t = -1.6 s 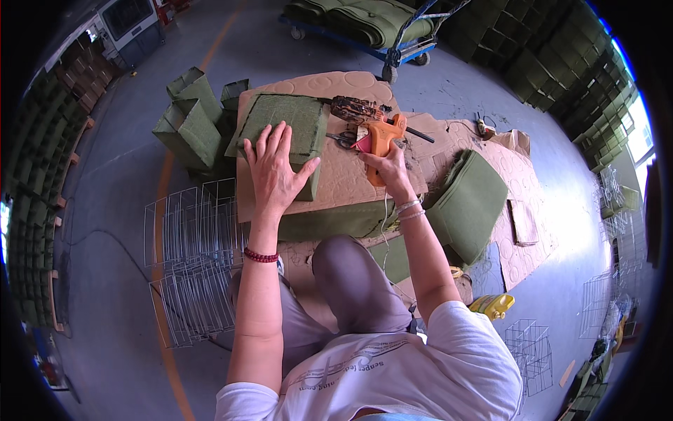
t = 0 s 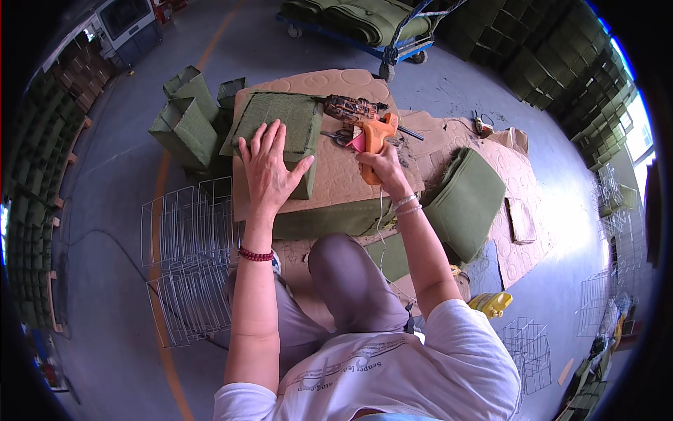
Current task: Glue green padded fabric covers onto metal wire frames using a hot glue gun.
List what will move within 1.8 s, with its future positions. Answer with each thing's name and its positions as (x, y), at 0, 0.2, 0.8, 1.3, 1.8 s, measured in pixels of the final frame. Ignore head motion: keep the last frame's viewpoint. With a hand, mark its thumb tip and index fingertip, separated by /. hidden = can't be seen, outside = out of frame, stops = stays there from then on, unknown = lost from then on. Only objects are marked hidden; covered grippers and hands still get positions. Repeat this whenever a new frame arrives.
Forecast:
orange hot glue gun: (371, 127) (372, 130) (373, 138) (376, 150) (379, 152)
right hand: (358, 157)/(365, 149) (359, 160)/(365, 152) (360, 169)/(366, 161) (364, 184)/(369, 174) (370, 187)/(374, 177)

